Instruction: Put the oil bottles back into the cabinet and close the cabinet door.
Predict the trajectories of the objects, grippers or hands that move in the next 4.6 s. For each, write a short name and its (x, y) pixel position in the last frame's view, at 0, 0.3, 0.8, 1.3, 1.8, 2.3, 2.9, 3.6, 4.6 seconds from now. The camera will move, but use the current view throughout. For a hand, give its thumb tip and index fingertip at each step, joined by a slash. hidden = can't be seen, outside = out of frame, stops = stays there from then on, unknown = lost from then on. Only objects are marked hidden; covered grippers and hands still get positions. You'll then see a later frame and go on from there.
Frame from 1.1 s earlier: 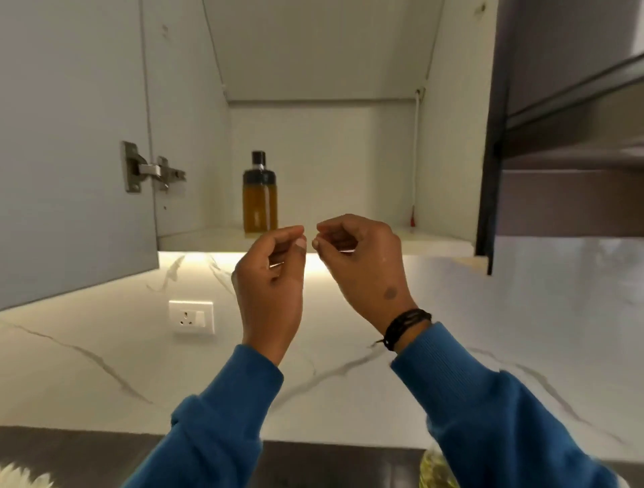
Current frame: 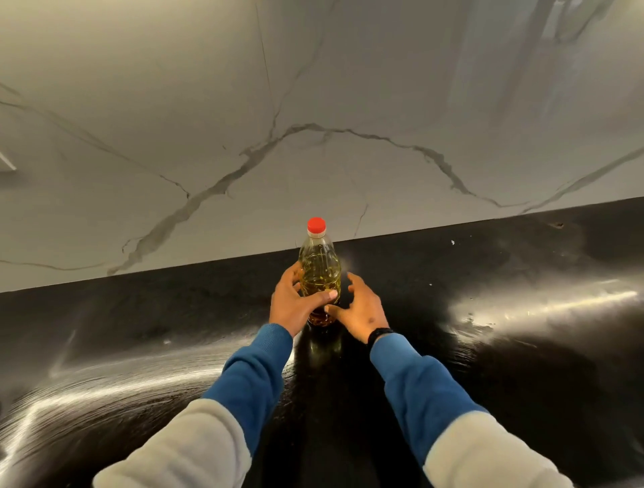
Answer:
large oil bottle with red cap: (319, 274) (322, 272) (276, 216) hidden hidden hidden outside outside outside
left hand: (338, 295)/(307, 266) (335, 292)/(313, 264) (306, 240)/(271, 207) unknown
right hand: (325, 309)/(345, 276) (313, 298)/(328, 279) (268, 258)/(293, 220) outside unknown

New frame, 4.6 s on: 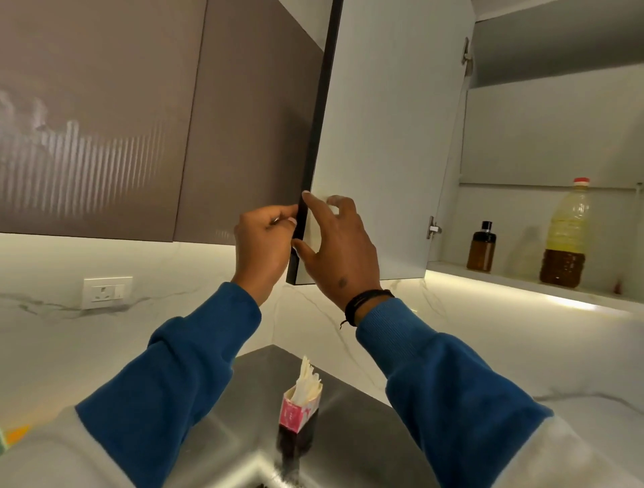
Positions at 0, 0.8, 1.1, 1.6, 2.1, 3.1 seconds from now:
brown cabinet door labeled WS 14: (382, 136) (527, 146) (569, 154) (584, 168) (576, 178) (557, 172)
left hand: (288, 211)/(297, 204) (534, 253)/(562, 236) (636, 289)/outside outside outside (634, 294)/(639, 260)
right hand: (289, 233)/(307, 189) (557, 264)/(578, 216) outside outside outside outside

